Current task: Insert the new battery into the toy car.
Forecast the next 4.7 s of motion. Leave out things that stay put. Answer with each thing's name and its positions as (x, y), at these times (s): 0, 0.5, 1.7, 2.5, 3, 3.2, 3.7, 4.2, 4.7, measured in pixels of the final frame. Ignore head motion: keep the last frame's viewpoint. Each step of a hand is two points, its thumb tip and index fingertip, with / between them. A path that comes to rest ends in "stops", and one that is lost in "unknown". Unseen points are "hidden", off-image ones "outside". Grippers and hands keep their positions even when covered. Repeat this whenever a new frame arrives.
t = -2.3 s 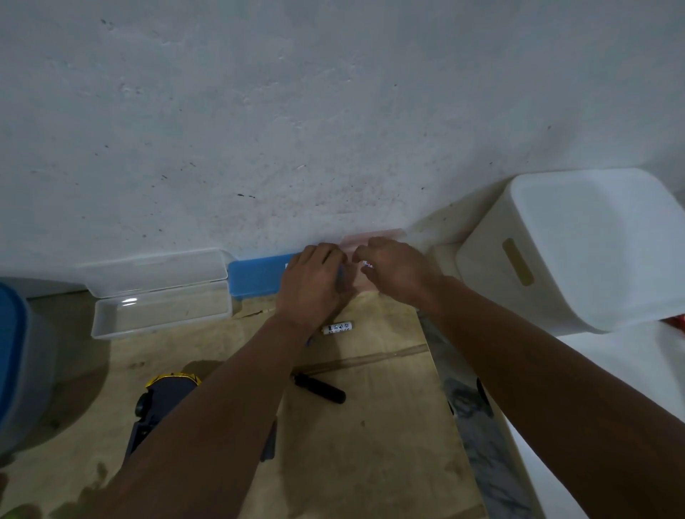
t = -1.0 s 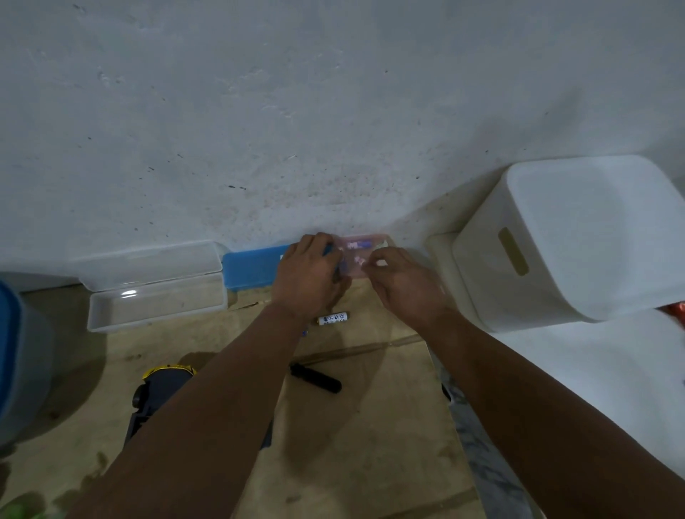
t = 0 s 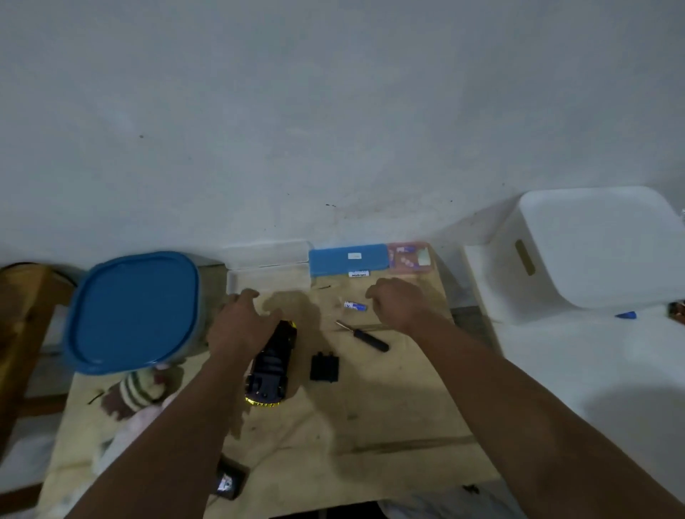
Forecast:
black and yellow toy car: (272, 363) (278, 358) (286, 289) (297, 299) (284, 321) (279, 318) (274, 321) (277, 304) (295, 309)
blue and white battery: (355, 306) (345, 298) (279, 274) (292, 283) (277, 304) (273, 302) (279, 298) (285, 294) (291, 290)
white AA battery: (388, 300) (388, 300) (388, 300) (379, 298) (373, 298) (361, 284) (258, 298) (274, 296) (287, 296)
left hand: (280, 310)/(258, 295) (291, 356)/(266, 337) (240, 261)/(285, 268) (289, 284)/(282, 279) (262, 293)/(290, 298) (256, 289)/(289, 294) (252, 280)/(285, 298) (254, 273)/(284, 288) (275, 277)/(298, 288)
right hand: (377, 301)/(366, 295) (353, 303)/(340, 291) (285, 270)/(294, 264) (354, 277)/(346, 277) (377, 298)/(376, 294) (359, 290)/(361, 273) (264, 296)/(244, 280) (272, 312)/(259, 283) (303, 315)/(294, 301)

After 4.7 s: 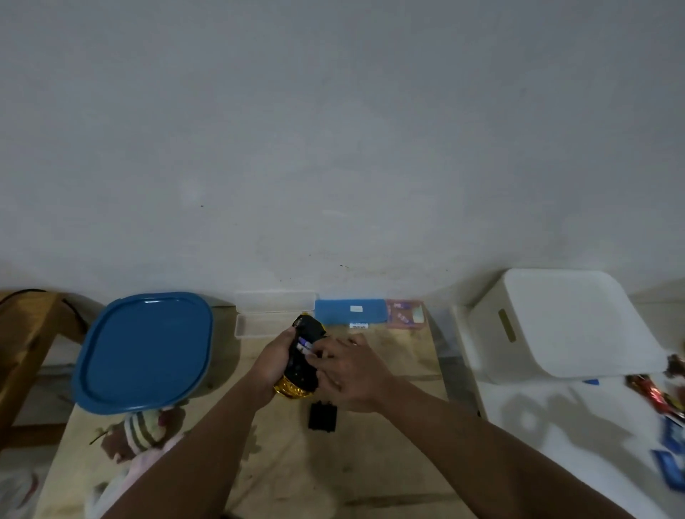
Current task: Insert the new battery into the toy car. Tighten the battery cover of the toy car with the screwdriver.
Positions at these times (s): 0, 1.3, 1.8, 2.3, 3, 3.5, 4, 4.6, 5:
black and yellow toy car: (301, 357) (287, 346) (299, 346) (286, 352) (249, 375) (248, 379) (257, 385) (287, 380) (293, 381)
black battery cover: (322, 416) (322, 416) (322, 416) (322, 416) (323, 415) (323, 421) (308, 364) (291, 377) (298, 377)
blue and white battery: (305, 342) (288, 335) (299, 331) (290, 339) (247, 363) (246, 367) (261, 371) hidden hidden
white AA battery: (303, 349) (287, 343) (298, 341) (291, 348) (249, 370) (248, 374) (258, 380) hidden hidden
white AA battery: (359, 325) (346, 322) (307, 345) (293, 355) (251, 376) (251, 380) (259, 385) hidden hidden
left hand: (291, 329)/(310, 341) (273, 321)/(296, 324) (285, 324)/(300, 321) (276, 332)/(288, 331) (235, 352)/(243, 355) (234, 353)/(241, 356) (251, 372)/(268, 375) (280, 346)/(308, 356) (286, 347)/(311, 360)
right hand: (319, 369)/(308, 354) (346, 332)/(345, 315) (312, 340)/(318, 334) (302, 369)/(303, 358) (325, 420)/(332, 396) (334, 411)/(331, 411) (327, 351)/(324, 352) (307, 353)/(305, 354) (313, 355)/(311, 355)

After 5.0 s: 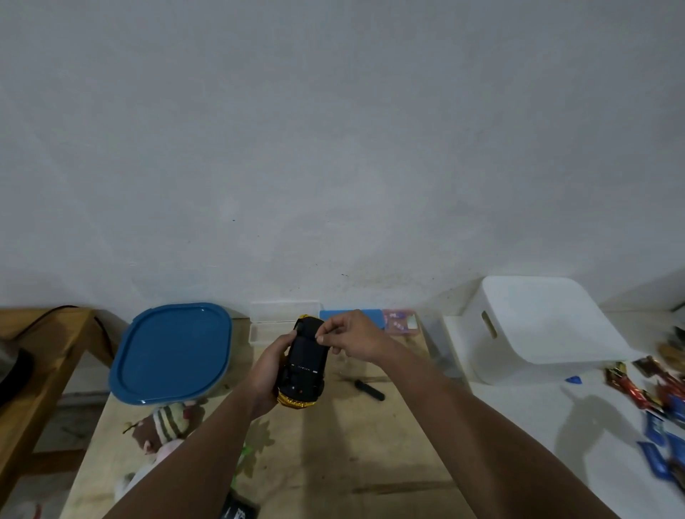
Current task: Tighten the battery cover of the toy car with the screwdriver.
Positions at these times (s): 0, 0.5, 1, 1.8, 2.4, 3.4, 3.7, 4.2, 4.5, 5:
black and yellow toy car: (304, 363) (304, 364) (304, 363) (303, 357) (300, 349) stops
black battery cover: (308, 355) (310, 354) (310, 352) (307, 349) (304, 345) (303, 339) (302, 343) stops
left hand: (298, 332)/(318, 348) (299, 335)/(320, 349) (300, 338)/(322, 352) (296, 333)/(319, 346) (288, 324)/(312, 338) (287, 319)/(311, 329) (290, 317)/(310, 331) (301, 332)/(307, 329) stops
right hand: (321, 339)/(319, 339) (323, 341)/(320, 340) (325, 339)/(321, 338) (322, 333)/(319, 333) (319, 330)/(315, 331) (316, 323)/(312, 325) (314, 328)/(311, 328) (311, 336)/(316, 330) (310, 329)/(315, 325) (311, 332)/(308, 327)

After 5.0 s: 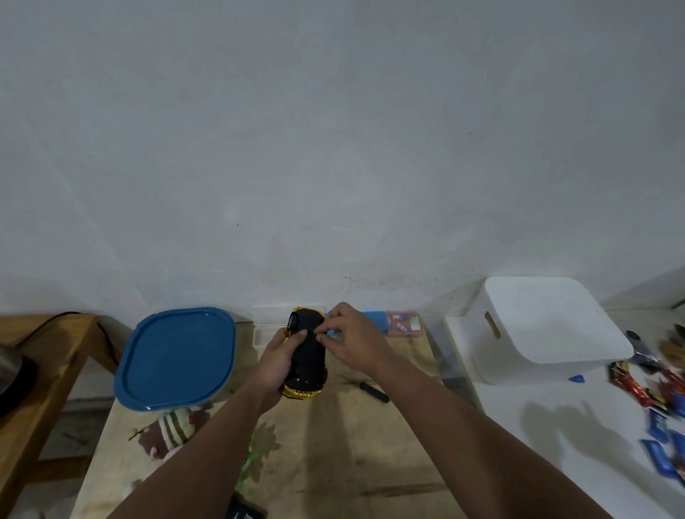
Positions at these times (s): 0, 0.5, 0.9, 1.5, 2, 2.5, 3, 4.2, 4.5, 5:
left hand: (305, 333)/(309, 332) (312, 337)/(310, 333) (315, 341)/(310, 331) (319, 350)/(317, 336) (317, 345)/(317, 334) (325, 349)/(317, 333) (329, 353)/(319, 333) (321, 338)/(322, 329) stops
right hand: (316, 336)/(313, 331) (319, 336)/(318, 337) (321, 337)/(321, 338) (325, 342)/(327, 344) (323, 341)/(318, 337) (327, 339)/(326, 337) (330, 344)/(326, 343) (324, 339)/(324, 336) stops

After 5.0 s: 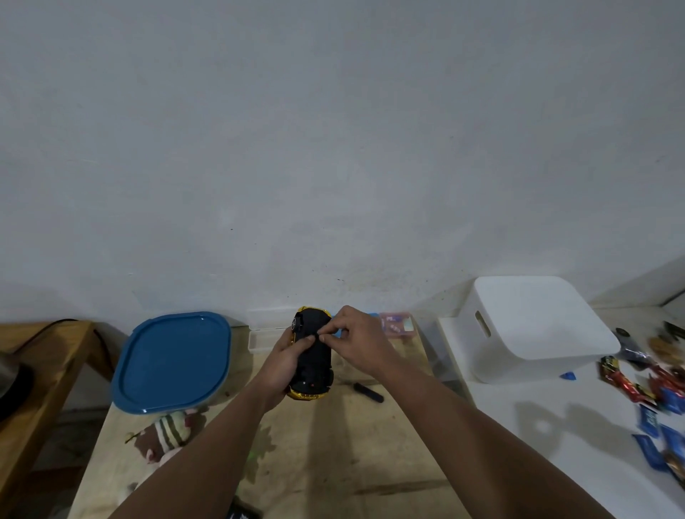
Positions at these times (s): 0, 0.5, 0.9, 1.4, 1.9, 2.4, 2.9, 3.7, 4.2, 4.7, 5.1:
black and yellow toy car: (311, 353) (308, 352) (306, 361) (295, 367) (289, 382) (291, 380) (293, 376) (296, 370) stops
black battery cover: (315, 352) (312, 352) (309, 361) (297, 368) (292, 383) (294, 380) (296, 377) stops
black-handled screwdriver: (363, 390) (363, 390) (363, 390) (363, 390) (357, 377) (327, 371) (323, 365) (327, 359) stops
left hand: (312, 338)/(317, 326) (313, 340)/(313, 327) (313, 351)/(310, 336) (300, 360)/(296, 344) (291, 372)/(286, 359) (294, 369)/(288, 358) (295, 366)/(291, 353) (298, 360)/(293, 346) stops
right hand: (321, 336)/(317, 333) (321, 342)/(317, 332) (318, 349)/(315, 340) (360, 368)/(355, 355) (358, 384)/(356, 378) (326, 377)/(314, 363) (324, 371)/(311, 357) (327, 365)/(314, 351) (330, 360)/(314, 354) (321, 362)/(317, 362) (321, 364)/(325, 357)

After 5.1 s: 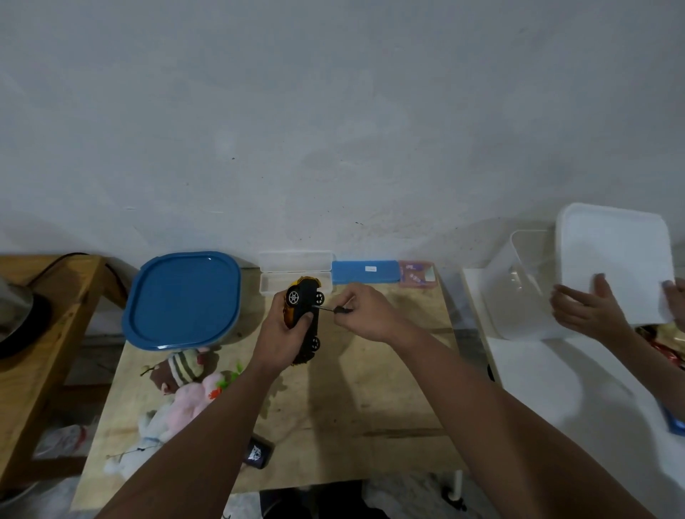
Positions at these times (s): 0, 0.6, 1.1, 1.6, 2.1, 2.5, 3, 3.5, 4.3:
black battery cover: (310, 323) (305, 323) (304, 316) (300, 312) (300, 311) (304, 317) stops
black-handled screwdriver: (339, 310) (337, 302) (336, 294) (331, 294) (331, 294) (334, 298) (332, 298) (335, 297) (331, 302)
left hand: (307, 312)/(300, 291) (300, 317)/(297, 295) (298, 310)/(295, 291) (294, 305)/(292, 285) (293, 305)/(292, 283) (294, 311)/(295, 292) (297, 310)/(298, 291) stops
right hand: (334, 314)/(338, 307) (329, 298)/(335, 304) (328, 292)/(336, 291) (325, 286)/(338, 295) (323, 287)/(337, 296) (324, 295)/(336, 295) (326, 295)/(343, 307) (327, 298)/(340, 296) (326, 290)/(347, 303)

